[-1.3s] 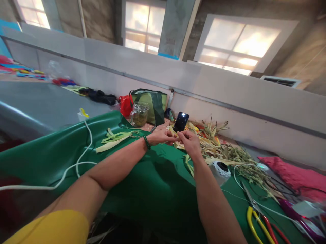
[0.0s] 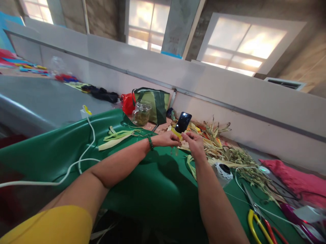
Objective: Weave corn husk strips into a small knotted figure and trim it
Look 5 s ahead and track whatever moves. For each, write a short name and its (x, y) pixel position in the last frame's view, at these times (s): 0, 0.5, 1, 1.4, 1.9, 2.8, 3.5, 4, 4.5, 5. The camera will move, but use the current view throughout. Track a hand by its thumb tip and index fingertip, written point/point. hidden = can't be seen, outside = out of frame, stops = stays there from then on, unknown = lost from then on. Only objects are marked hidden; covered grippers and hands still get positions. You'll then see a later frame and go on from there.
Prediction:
small knotted corn husk figure: (179, 140) (181, 136) (178, 127) (178, 129) (179, 129) (178, 129) (176, 130) (176, 129) (174, 132) (174, 135)
left hand: (182, 146)/(177, 148) (186, 137)/(182, 140) (181, 129)/(179, 128) (182, 130)/(181, 128) (181, 127)/(180, 129) (181, 131)/(175, 135) stops
right hand: (182, 133)/(182, 138) (185, 130)/(186, 136) (186, 128)/(183, 140) (171, 134)/(171, 142) (172, 135)/(170, 144) (176, 135)/(177, 135) (180, 136)/(181, 143) (180, 136)/(181, 144) (180, 136)/(174, 130) (181, 136)/(176, 133)

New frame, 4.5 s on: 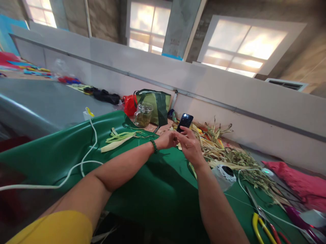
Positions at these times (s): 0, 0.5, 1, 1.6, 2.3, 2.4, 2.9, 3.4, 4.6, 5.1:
small knotted corn husk figure: (176, 134) (176, 137) (173, 144) (179, 137) (181, 137) (181, 135) (180, 135) (182, 134) stops
right hand: (182, 137)/(175, 131) (183, 138)/(177, 134) (179, 141)/(175, 143) (180, 136)/(179, 142) (176, 138)/(179, 145) (177, 138)/(179, 144) (177, 136)/(177, 139) (180, 134)/(184, 137) (184, 132)/(186, 135) (187, 133)/(187, 134)

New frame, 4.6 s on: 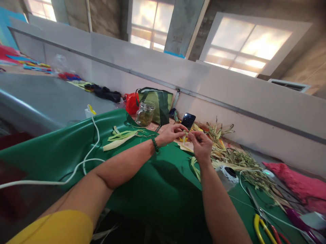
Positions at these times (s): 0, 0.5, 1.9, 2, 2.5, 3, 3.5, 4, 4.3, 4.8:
left hand: (189, 135)/(187, 133) (187, 134)/(185, 131) (187, 137)/(181, 132) (187, 138)/(182, 133) (189, 137)/(182, 133) (187, 138)/(181, 134) (182, 137)/(183, 135) stops
right hand: (188, 133)/(189, 135) (190, 133)/(190, 134) (188, 135)/(188, 134) (189, 134)/(188, 132) (188, 134)/(185, 134) (187, 136)/(184, 137) (186, 135)/(186, 137) (186, 136)/(186, 137) (187, 135)/(188, 136) (185, 136)/(182, 137)

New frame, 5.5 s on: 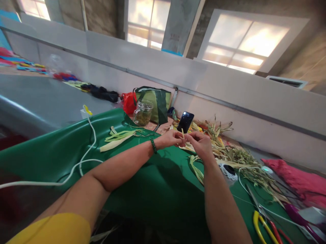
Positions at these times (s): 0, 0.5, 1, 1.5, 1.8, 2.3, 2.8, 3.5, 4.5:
small knotted corn husk figure: (183, 138) (184, 139) (181, 135) (180, 132) (181, 129) (179, 128) (181, 135) stops
left hand: (190, 144)/(185, 144) (190, 144)/(183, 144) (186, 136)/(177, 141) (185, 134)/(179, 137) (186, 131)/(181, 130) (183, 125)/(180, 129) (184, 138)/(182, 136) (187, 138)/(182, 141) (186, 131)/(185, 137)
right hand: (185, 134)/(185, 138) (188, 131)/(188, 141) (183, 137)/(187, 146) (183, 134)/(183, 144) (177, 133)/(175, 142) (175, 134)/(173, 142) (182, 132)/(184, 137) (186, 131)/(188, 138) (186, 132)/(185, 140)

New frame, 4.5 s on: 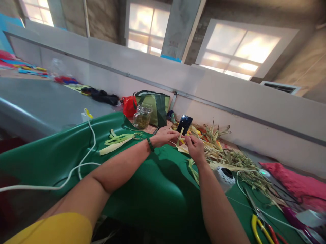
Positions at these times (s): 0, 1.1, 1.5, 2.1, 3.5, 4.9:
small knotted corn husk figure: (180, 136) (181, 148) (181, 149) (176, 134) stops
left hand: (185, 134)/(184, 140) (185, 151)/(182, 155) (187, 153)/(183, 154) (184, 138)/(179, 137) (178, 135)/(178, 135) (184, 136)/(178, 140)
right hand: (185, 135)/(184, 143) (183, 137)/(186, 146) (183, 136)/(184, 145) (178, 141)/(180, 144) (179, 139)/(175, 140) (178, 141)/(177, 138)

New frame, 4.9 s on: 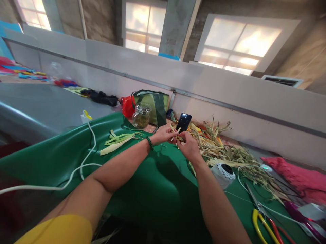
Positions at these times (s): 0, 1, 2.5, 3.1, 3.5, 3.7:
small knotted corn husk figure: (175, 134) (178, 134) (173, 134) (173, 136) (178, 139) (179, 140)
left hand: (182, 134)/(177, 138) (181, 136)/(176, 138) (178, 146)/(173, 148) (181, 146)/(178, 146) (182, 139)/(177, 142) (181, 142)/(177, 144)
right hand: (177, 139)/(176, 136) (178, 138)/(178, 143) (177, 136)/(177, 136) (179, 135)/(177, 137) (180, 137)/(181, 142) (181, 137)/(183, 144)

